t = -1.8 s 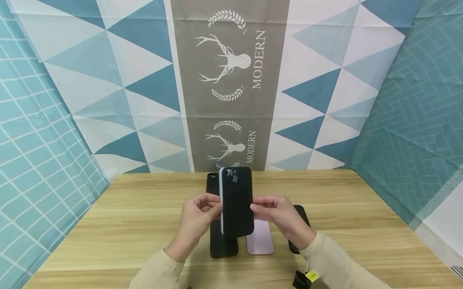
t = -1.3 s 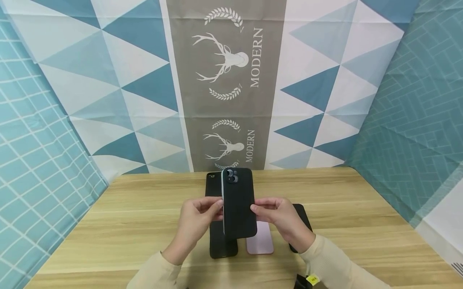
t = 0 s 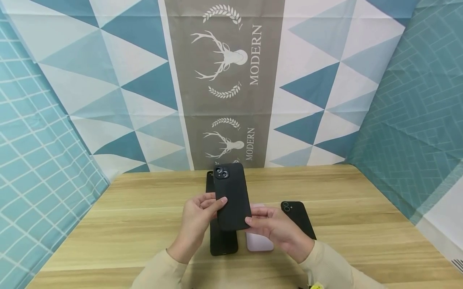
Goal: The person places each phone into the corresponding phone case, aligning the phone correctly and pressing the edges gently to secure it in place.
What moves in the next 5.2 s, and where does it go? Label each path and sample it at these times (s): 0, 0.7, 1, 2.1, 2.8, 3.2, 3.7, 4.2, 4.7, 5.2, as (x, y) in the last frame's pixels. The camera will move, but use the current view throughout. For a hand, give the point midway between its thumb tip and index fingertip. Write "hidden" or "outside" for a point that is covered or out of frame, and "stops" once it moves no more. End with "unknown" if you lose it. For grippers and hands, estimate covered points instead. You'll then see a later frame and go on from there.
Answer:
light blue phone: (232, 197) (238, 192) (237, 192) (239, 193) (240, 204) (239, 206) (235, 204) (240, 209) (242, 216) (240, 220)
black phone case: (232, 197) (238, 192) (237, 192) (239, 193) (240, 204) (239, 206) (235, 204) (240, 209) (242, 216) (240, 220)
left hand: (218, 199) (222, 214) (223, 217) (224, 217) (224, 220) (223, 212) (221, 212) (224, 216) (225, 222) (225, 212)
right hand: (238, 217) (245, 214) (244, 215) (242, 203) (241, 216) (240, 216) (239, 212) (242, 203) (243, 210) (241, 214)

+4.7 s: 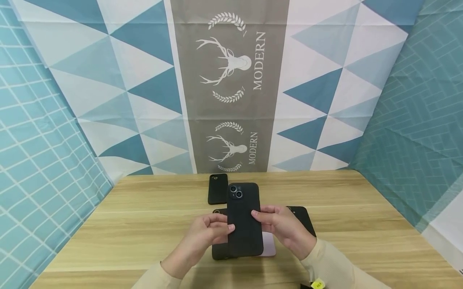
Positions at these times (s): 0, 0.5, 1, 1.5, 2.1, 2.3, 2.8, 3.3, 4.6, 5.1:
light blue phone: (245, 219) (243, 223) (240, 224) (242, 231) (244, 234) (242, 237) (241, 240) (244, 242) (243, 247) (241, 247)
black phone case: (245, 219) (243, 223) (240, 224) (242, 231) (244, 234) (242, 237) (241, 240) (244, 242) (243, 247) (241, 247)
left hand: (228, 225) (228, 215) (225, 215) (228, 222) (229, 216) (228, 215) (227, 219) (228, 220) (226, 219) (225, 215)

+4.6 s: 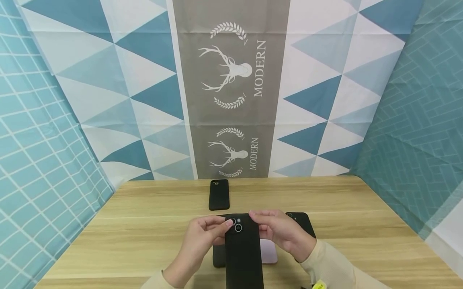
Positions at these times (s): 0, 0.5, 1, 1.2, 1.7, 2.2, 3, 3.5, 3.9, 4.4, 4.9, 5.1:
light blue phone: (244, 252) (242, 252) (240, 249) (237, 245) (239, 247) (241, 236) (239, 223) (239, 221) (242, 215) (244, 210) (240, 207) (239, 205)
black phone case: (244, 252) (242, 252) (240, 249) (237, 245) (239, 247) (241, 236) (239, 223) (239, 221) (242, 215) (244, 210) (240, 207) (239, 205)
left hand: (227, 224) (226, 220) (222, 216) (220, 213) (220, 214) (225, 229) (223, 219) (223, 216) (224, 217) (228, 227) (226, 223) (224, 221)
right hand: (242, 218) (241, 218) (241, 223) (241, 228) (241, 231) (242, 220) (239, 223) (239, 226) (242, 221) (243, 216) (243, 221) (243, 223)

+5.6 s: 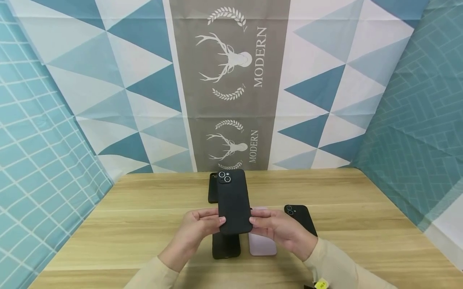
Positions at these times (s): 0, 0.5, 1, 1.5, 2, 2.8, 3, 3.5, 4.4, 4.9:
light blue phone: (234, 201) (210, 208) (188, 227) (188, 234) (188, 233) (188, 235) (191, 240) stops
black phone case: (234, 201) (210, 208) (188, 227) (188, 234) (188, 233) (188, 235) (191, 240) stops
pink phone: (262, 232) (262, 232) (262, 232) (262, 232) (262, 232) (264, 233) (268, 232) (272, 229) (271, 227) (268, 226)
left hand: (218, 217) (194, 224) (175, 241) (175, 247) (173, 244) (169, 249) (169, 250) (186, 212) (220, 194) (214, 191)
right hand: (244, 218) (259, 211) (267, 209) (261, 224) (256, 235) (260, 240) (262, 236) (265, 235) stops

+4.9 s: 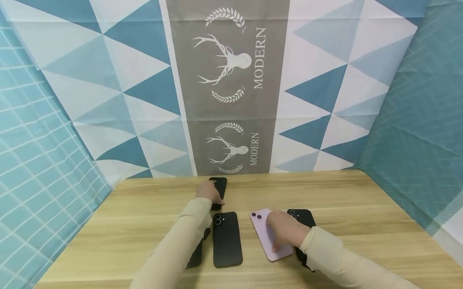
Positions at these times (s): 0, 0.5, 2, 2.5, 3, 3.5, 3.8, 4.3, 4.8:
pink phone: (271, 234) (269, 234) (265, 235) (267, 237) (270, 239) (271, 225) (269, 218) (260, 212) (254, 211)
black phone case: (217, 193) (217, 192) (217, 192) (215, 193) (215, 196) (217, 191) (225, 191) (248, 201) (252, 207)
left hand: (214, 195) (215, 194) (214, 194) (211, 198) (202, 198) (204, 194) (212, 195) (232, 204) (236, 211)
right hand: (270, 242) (266, 245) (265, 239) (269, 233) (272, 234) (275, 224) (273, 219) (264, 213) (259, 212)

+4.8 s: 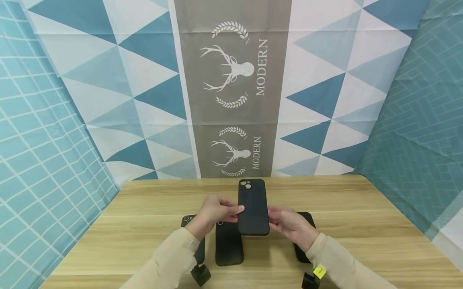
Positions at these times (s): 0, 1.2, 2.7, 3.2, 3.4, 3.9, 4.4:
pink phone: (255, 210) (249, 216) (242, 212) stops
black phone case: (253, 206) (249, 215) (242, 212) stops
left hand: (238, 210) (232, 220) (226, 214) (225, 211) (228, 211) (233, 222) (232, 225)
right hand: (260, 212) (254, 215) (244, 223) (242, 227) (244, 225) (244, 223) (246, 214)

